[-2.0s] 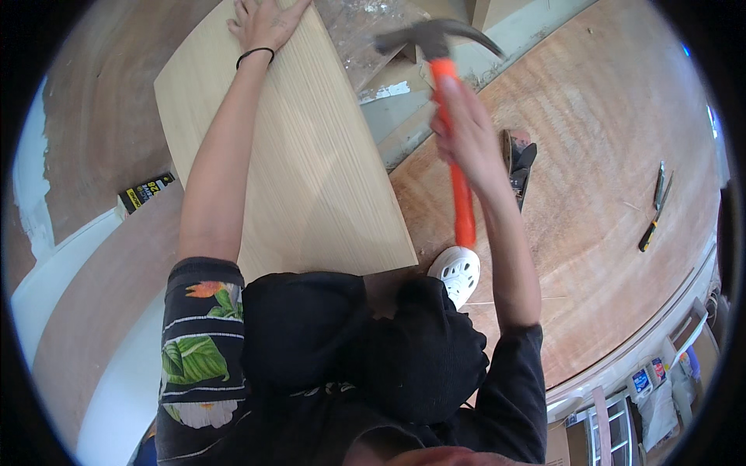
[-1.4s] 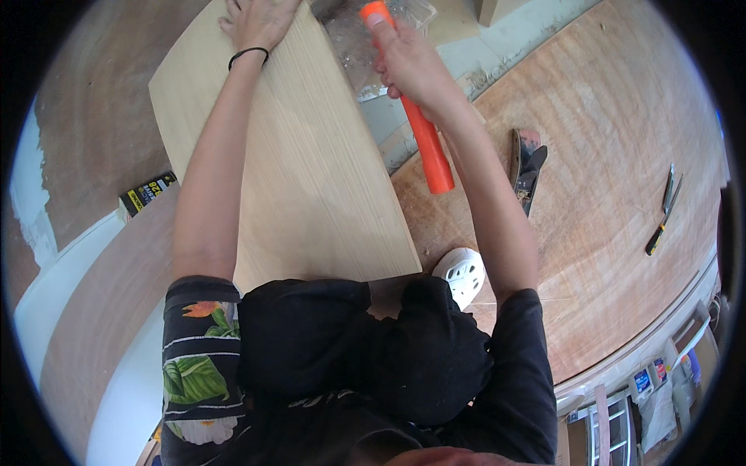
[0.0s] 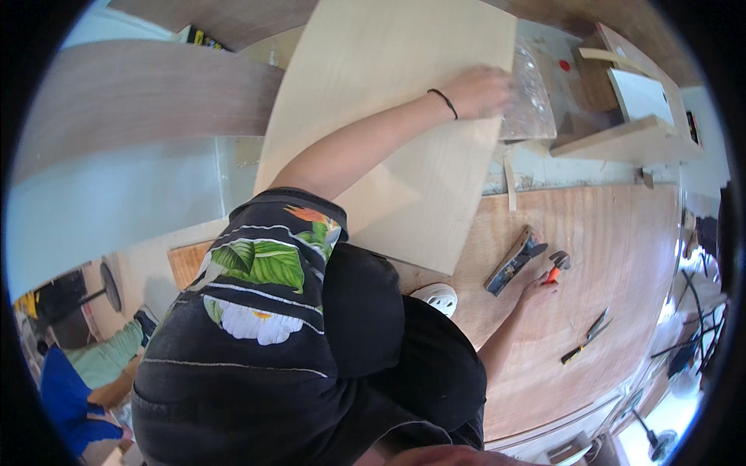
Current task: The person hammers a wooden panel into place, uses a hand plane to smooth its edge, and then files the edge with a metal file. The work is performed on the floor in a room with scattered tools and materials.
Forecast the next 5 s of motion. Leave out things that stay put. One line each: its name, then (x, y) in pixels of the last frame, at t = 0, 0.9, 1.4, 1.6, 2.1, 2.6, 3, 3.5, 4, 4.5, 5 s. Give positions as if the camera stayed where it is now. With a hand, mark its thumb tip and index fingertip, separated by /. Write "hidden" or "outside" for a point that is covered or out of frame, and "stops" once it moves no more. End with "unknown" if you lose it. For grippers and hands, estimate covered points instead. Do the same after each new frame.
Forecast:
light wooden panel: (390, 105) (387, 122) (389, 127) (389, 105) (382, 15) (379, 21) (358, 30) (328, 29) (365, 52) (360, 56) (356, 54)
claw hammer with orange handle: (551, 276) (536, 278) (536, 278) (536, 278) (536, 278) (536, 278) (536, 278) (536, 278) (560, 278) hidden hidden
left hand: (503, 107)/(507, 94) (273, 78)/(272, 75) (276, 111)/(284, 127) (266, 101)/(268, 124) (153, 58)/(164, 71) (119, 56)/(134, 72) (166, 5)/(156, 27) outside (161, 74)/(139, 29) (220, 3)/(145, 1) outside
right hand: (546, 272)/(548, 280) (487, 181)/(485, 183) (486, 176)/(473, 180) (484, 178)/(469, 177) (441, 134)/(418, 124) (414, 124)/(395, 129) (389, 143)/(384, 141) (536, 272)/(547, 276) (569, 259)/(566, 264) unknown

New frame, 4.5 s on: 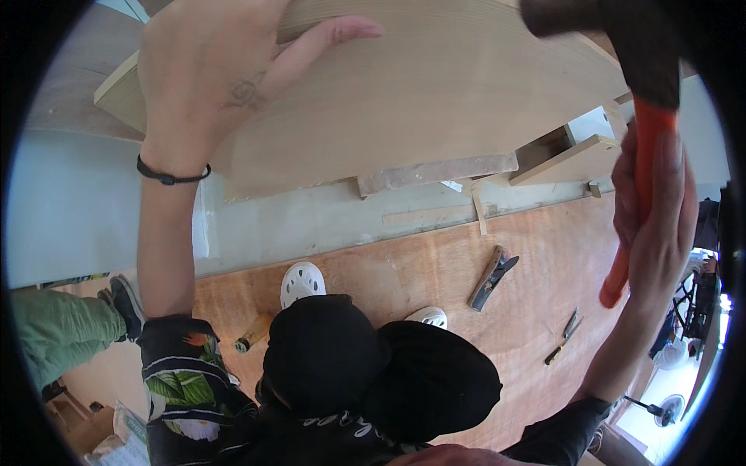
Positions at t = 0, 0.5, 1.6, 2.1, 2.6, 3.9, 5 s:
light wooden panel: (379, 99) (354, 88) (306, 85) (278, 79) (262, 80) (197, 107) (212, 94)
claw hammer with orange handle: (650, 146) (604, 46) hidden outside outside outside outside
left hand: (366, 27)/outside (374, 22)/outside (150, 61)/(155, 44) (154, 62)/(155, 49) (164, 65)/(158, 49) (189, 49)/(151, 36) (177, 67)/(170, 44)
right hand: (666, 139)/(632, 116) (617, 41)/(603, 74) unknown

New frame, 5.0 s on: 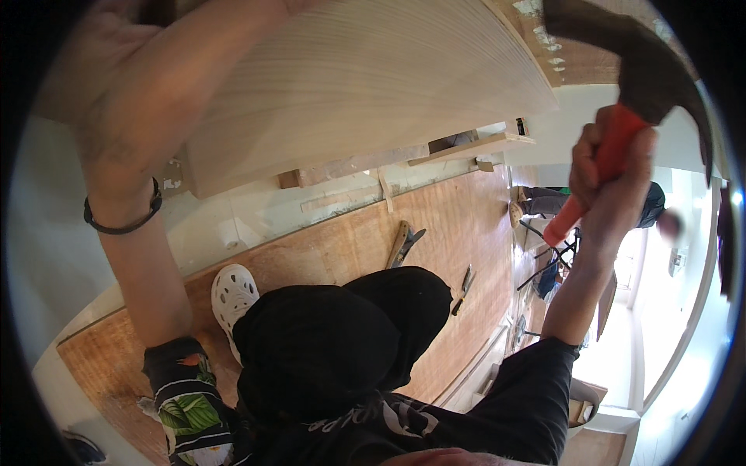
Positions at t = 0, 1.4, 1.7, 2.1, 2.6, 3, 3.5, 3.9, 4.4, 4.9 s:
light wooden panel: (356, 87) (441, 125) (439, 117) (470, 124) (453, 125) (464, 127) (466, 128) (458, 128) (454, 123) (367, 103)
claw hammer with orange handle: (614, 146) (594, 146) (606, 143) (609, 148) (595, 151) (604, 155) (589, 161) (592, 154) (594, 138) (640, 131)
left hand: (297, 3)/outside (460, 56)/(445, 11) (468, 66)/(443, 15) (482, 72)/(459, 23) (490, 74)/(465, 31) (486, 75)/(470, 37) (501, 79)/(482, 28) (482, 72)/(469, 31) (489, 0)/outside (324, 9)/outside
right hand: (647, 121)/(581, 124) (623, 120)/(576, 131) (617, 116)/(579, 130) (613, 122)/(577, 133) (605, 126)/(575, 141) (606, 127)/(579, 143) (609, 125)/(590, 135) (597, 121)/(575, 136) (595, 105)/(573, 132) (652, 91)/(587, 106)

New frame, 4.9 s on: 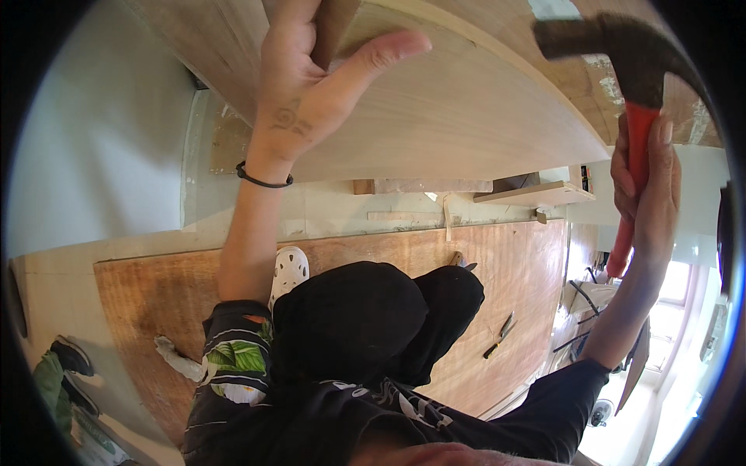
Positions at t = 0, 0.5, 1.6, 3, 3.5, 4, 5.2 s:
light wooden panel: (431, 116) (437, 117) (377, 69) (469, 124) (369, 105) (417, 102) (634, 171)
claw hammer with orange handle: (638, 146) (607, 93) (465, 272) (473, 275) stops
left hand: (408, 49)/outside (409, 63)/(386, 16) outside outside outside (434, 10)/outside unknown
right hand: (658, 115)/(613, 141) (629, 36)/(568, 97) (469, 260)/(469, 265) (590, 132)/(594, 128) unknown

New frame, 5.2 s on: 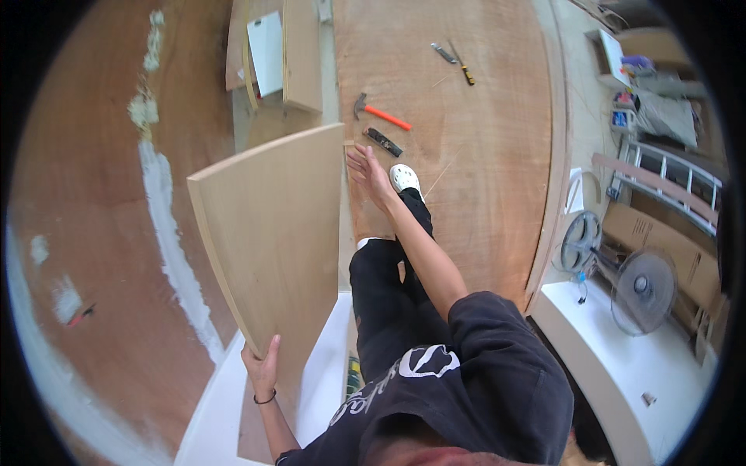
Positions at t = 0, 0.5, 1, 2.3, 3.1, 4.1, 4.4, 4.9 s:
light wooden panel: (280, 239) (335, 264) (391, 238) (225, 238) (288, 406) (368, 356) (370, 347) (370, 349)
left hand: (276, 337)/(266, 329) (265, 394)/(250, 380) (450, 225)/(450, 200) (177, 450)/(167, 413) outside (340, 392)/(331, 392) (315, 376)/(318, 374) (333, 384)/(330, 383)
right hand: (366, 149)/(354, 148) (484, 99)/(463, 92) (501, 215)/(506, 142) (439, 76)/(410, 76) outside (398, 346)/(381, 335) (395, 340)/(381, 329) (389, 342)/(373, 333)

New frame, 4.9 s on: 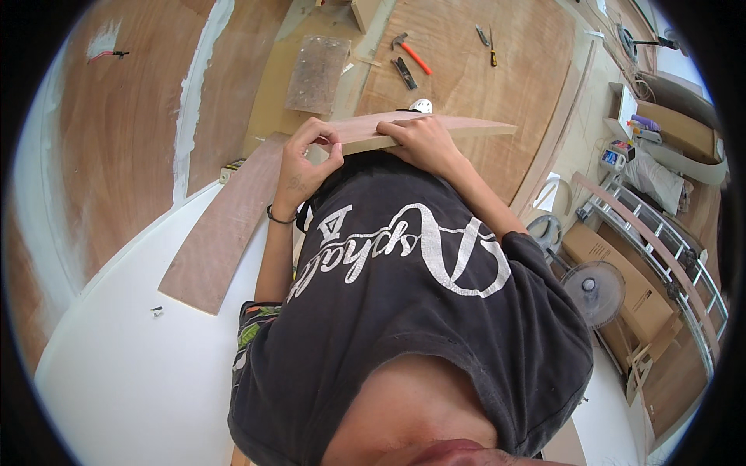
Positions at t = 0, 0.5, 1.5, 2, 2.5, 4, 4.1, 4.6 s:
light wooden panel: (379, 132) (383, 128) (403, 79) (446, 62) (462, 68) (500, 40) (506, 54) (478, 92)
left hand: (337, 146)/(337, 140) (325, 120)/(329, 121) (200, 142)/(190, 133) (168, 175)/(152, 154) (287, 104)/(219, 108) outside (535, 5)/outside (492, 49)/(474, 44)
right hand: (388, 149)/(381, 132) (380, 143)/(375, 121) (557, 66)/(542, 44) (557, 37)/(550, 33) (521, 47)/(507, 36) (529, 84)/(525, 92) (529, 90)/(525, 97) (503, 108)/(500, 117)

